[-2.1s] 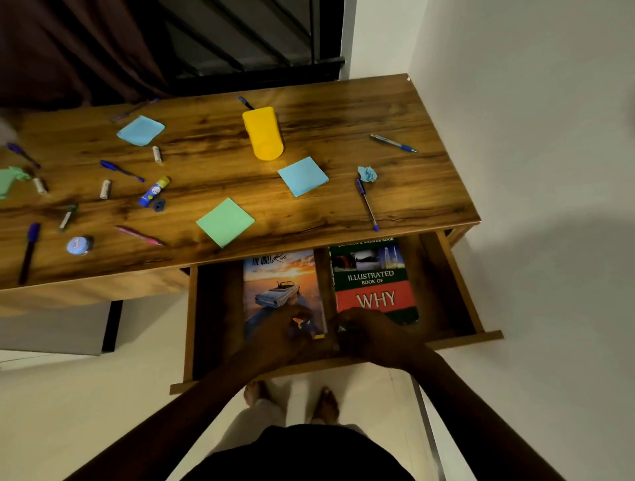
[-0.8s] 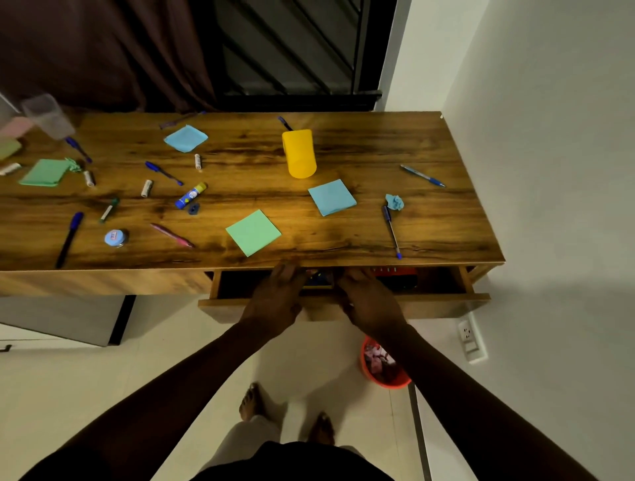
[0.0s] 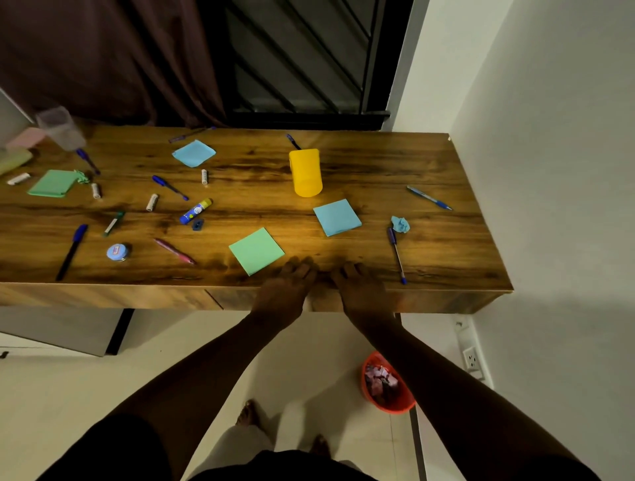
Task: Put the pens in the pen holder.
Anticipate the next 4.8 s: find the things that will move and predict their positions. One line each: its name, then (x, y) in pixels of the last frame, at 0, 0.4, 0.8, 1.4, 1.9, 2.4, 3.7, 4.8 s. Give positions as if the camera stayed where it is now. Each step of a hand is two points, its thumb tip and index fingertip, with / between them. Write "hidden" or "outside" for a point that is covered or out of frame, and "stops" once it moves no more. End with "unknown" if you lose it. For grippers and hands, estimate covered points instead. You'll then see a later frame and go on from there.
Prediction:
yellow pen holder: (306, 173) (306, 173) (306, 173) (303, 171) (284, 168) (279, 181) stops
blue-capped ballpoint pen: (397, 254) (397, 254) (397, 254) (397, 254) (397, 254) (397, 254) (375, 236) (297, 176)
left hand: (298, 299)/(309, 273) (305, 262)/(295, 249) (280, 212)/(275, 205) (285, 151)/(288, 159) (259, 148)/(265, 153) (263, 179)/(262, 177) (316, 194)/(317, 194) (168, 244)/(165, 254)
right hand: (335, 283)/(338, 273) (329, 266)/(336, 265) (317, 205)/(320, 206) (308, 148)/(314, 155) (299, 146)/(300, 154) (291, 177)/(296, 178) (371, 214)/(374, 221) (285, 157)/(287, 154)

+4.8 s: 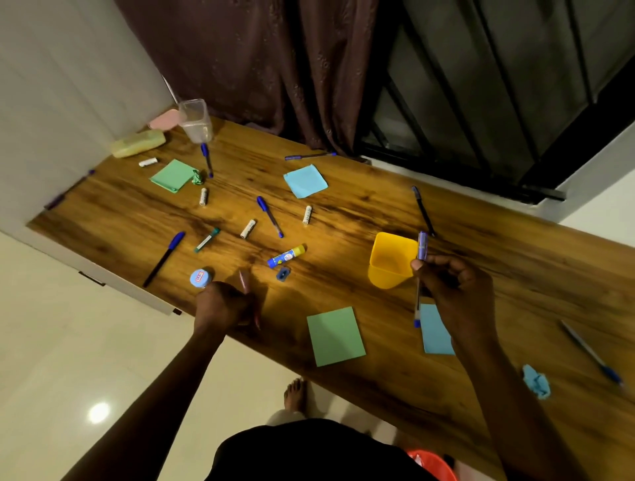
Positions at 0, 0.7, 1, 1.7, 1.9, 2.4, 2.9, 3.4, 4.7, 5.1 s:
blue-capped ballpoint pen: (420, 279) (424, 233) (398, 244) (396, 247) (396, 247) (396, 247) (396, 247) (396, 247) (396, 247) hidden
pink pen: (249, 300) (368, 222) (383, 239) (385, 254) (385, 254) (385, 254) (385, 254) (385, 254) (385, 254) hidden
dark pen with blue cap: (424, 211) (424, 211) (424, 211) (424, 211) (424, 211) (433, 216) (435, 212) (498, 246) (386, 226) (378, 242)
silver and blue pen: (592, 354) (592, 354) (592, 354) (592, 354) (592, 354) (592, 354) (592, 354) (588, 344) (430, 228) (391, 246)
left hand: (249, 297)/(242, 307) (372, 239)/(373, 235) (384, 252)/(388, 253) (380, 233)/(378, 230) (399, 211)/(395, 214) (444, 200)/(428, 204) (445, 222)/(433, 216) (510, 252)/(496, 249) (396, 238)/(396, 231) (385, 254)/(384, 250)
right hand: (418, 267)/(421, 259) (422, 230)/(431, 226) (396, 248)/(400, 243) (404, 249)/(403, 236) (442, 254)/(441, 246) (514, 284)/(507, 287) (560, 308)/(550, 309) (606, 335)/(605, 345) (440, 224)/(442, 220) (397, 244)/(395, 239)

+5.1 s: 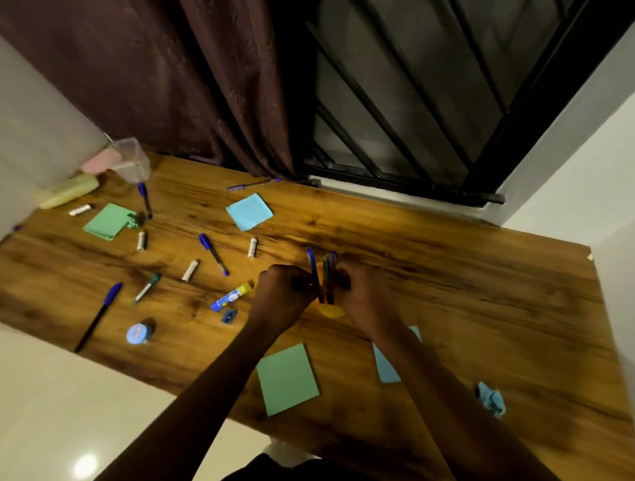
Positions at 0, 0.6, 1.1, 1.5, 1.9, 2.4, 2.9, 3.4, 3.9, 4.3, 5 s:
black-barreled pen with blue cap: (98, 316) (98, 316) (101, 305) (104, 312) (116, 292) (208, 261) (303, 276) (312, 281) hidden hidden hidden
clear pen with bright blue cap: (213, 254) (213, 254) (207, 255) (215, 254) (209, 257) (244, 253) (331, 272) (322, 281) hidden hidden hidden
left hand: (317, 289)/(316, 285) (228, 303)/(225, 297) (97, 310)/(93, 303) (71, 326)/(65, 334) (95, 295)/(94, 294) (192, 275)/(182, 269) (290, 287)/(291, 280) (304, 301)/(304, 298) (218, 272)/(213, 272) (133, 220)/(136, 218) (147, 200)/(135, 196)
right hand: (327, 278)/(327, 271) (251, 268)/(254, 267) (194, 268)/(199, 260) (205, 261)/(205, 251) (194, 257)/(192, 255) (219, 256)/(225, 250) (318, 286)/(319, 277) (323, 302)/(321, 286) (242, 253)/(242, 248) (212, 222)/(214, 211) (240, 187)/(243, 190)

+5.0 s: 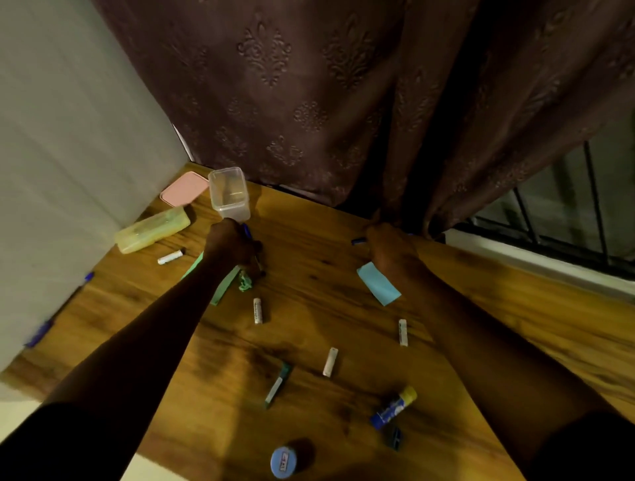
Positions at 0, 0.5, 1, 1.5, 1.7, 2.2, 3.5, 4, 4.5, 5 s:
clear pen with bright blue cap: (252, 246) (258, 240) (341, 265) (520, 398) (596, 449) (596, 443) hidden hidden hidden hidden
blue-capped ballpoint pen: (372, 239) (353, 233) (383, 266) (538, 382) (604, 420) (618, 417) hidden hidden hidden hidden
blue-capped ballpoint pen: (60, 310) (60, 310) (60, 310) (60, 310) (60, 310) (60, 310) (60, 310) (60, 310) (46, 312) (67, 322)
left hand: (261, 246)/(241, 237) (264, 238)/(252, 236) (344, 268)/(342, 274) (513, 416)/(528, 422) (589, 467)/(606, 473) (582, 456)/(613, 479) (167, 372)/(170, 368) (55, 368)/(60, 365) (0, 386)/(4, 378) (2, 386)/(2, 384)
right hand: (379, 239)/(375, 239) (348, 235)/(350, 235) (384, 267)/(384, 256) (570, 404)/(578, 383) outside outside (255, 386)/(250, 382) (107, 353)/(99, 333) (62, 326)/(44, 312) (62, 321)/(64, 316)

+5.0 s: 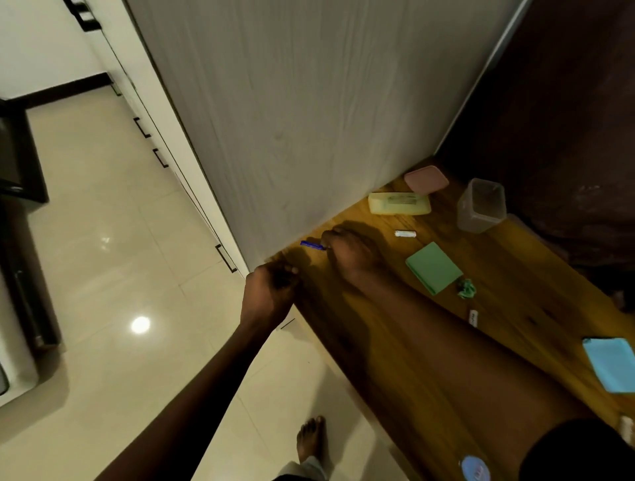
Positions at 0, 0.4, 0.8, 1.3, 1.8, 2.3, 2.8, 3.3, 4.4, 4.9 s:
blue-capped ballpoint pen: (327, 249) (419, 284) (624, 414) outside outside hidden hidden hidden hidden hidden
left hand: (298, 277)/(300, 275) (385, 291)/(386, 285) (552, 383)/(554, 375) outside outside outside outside outside outside outside
right hand: (328, 247)/(325, 243) (422, 279)/(424, 275) outside outside outside outside outside outside outside outside

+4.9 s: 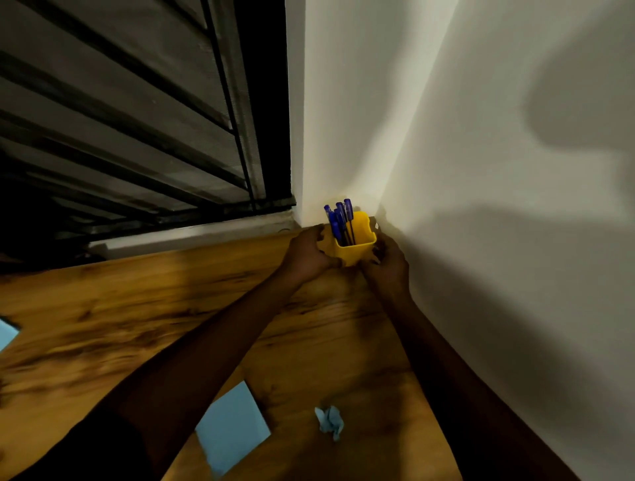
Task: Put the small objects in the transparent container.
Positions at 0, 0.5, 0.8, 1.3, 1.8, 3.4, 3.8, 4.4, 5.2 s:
left hand: (344, 266)/(325, 226) (252, 303)/(239, 275) (110, 413)/(101, 378) outside outside outside outside outside outside
right hand: (357, 252)/(370, 231) (271, 324)/(277, 300) (129, 409)/(135, 381) outside outside outside outside outside outside

